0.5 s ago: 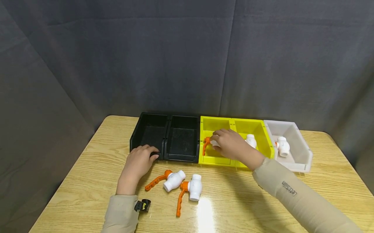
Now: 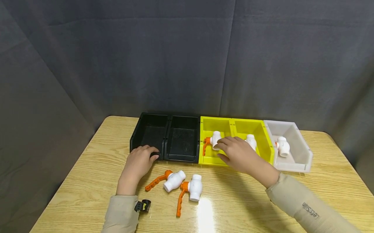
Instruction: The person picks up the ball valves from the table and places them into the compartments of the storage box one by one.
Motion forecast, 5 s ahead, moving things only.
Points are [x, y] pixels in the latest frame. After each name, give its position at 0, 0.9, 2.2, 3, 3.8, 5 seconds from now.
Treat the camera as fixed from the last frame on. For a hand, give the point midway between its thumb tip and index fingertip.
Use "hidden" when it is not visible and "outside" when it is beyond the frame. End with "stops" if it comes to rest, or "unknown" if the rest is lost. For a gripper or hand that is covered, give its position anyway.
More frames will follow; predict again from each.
right hand: [216, 151] [239, 153] [272, 155] [277, 155] [275, 162] [275, 162]

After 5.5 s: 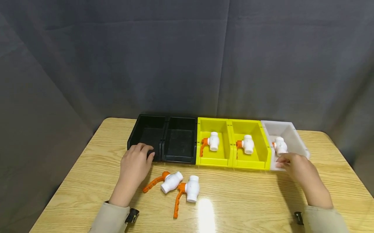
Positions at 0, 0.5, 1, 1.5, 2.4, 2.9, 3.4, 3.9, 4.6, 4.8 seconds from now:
white ball valve with orange handle: [190, 190] [190, 190] [190, 190] [190, 190] [190, 190] [190, 189] [190, 189] [192, 189] [191, 185] [189, 181]
left hand: [156, 150] [165, 161] [179, 172] [192, 179] [201, 190] [200, 189] [201, 190] [202, 191] [200, 185] [197, 181]

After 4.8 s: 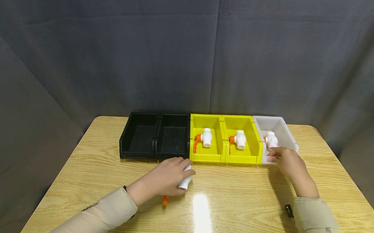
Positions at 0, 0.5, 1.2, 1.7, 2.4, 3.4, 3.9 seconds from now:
white ball valve with orange handle: [182, 177] [178, 165] [177, 151] [176, 143] [173, 134] [176, 130] hidden
left hand: [191, 177] [187, 165] [185, 153] [184, 146] [182, 137] [183, 132] unknown

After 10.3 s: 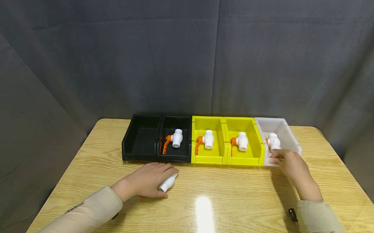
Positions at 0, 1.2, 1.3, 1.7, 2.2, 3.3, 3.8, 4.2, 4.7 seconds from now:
white ball valve with orange handle: [166, 181] [163, 182] [162, 182] [155, 181] [148, 177] [141, 161] [142, 151] [142, 144] [144, 136]
left hand: [176, 180] [172, 181] [171, 181] [165, 180] [158, 175] [153, 160] [153, 151] [153, 144] [155, 136]

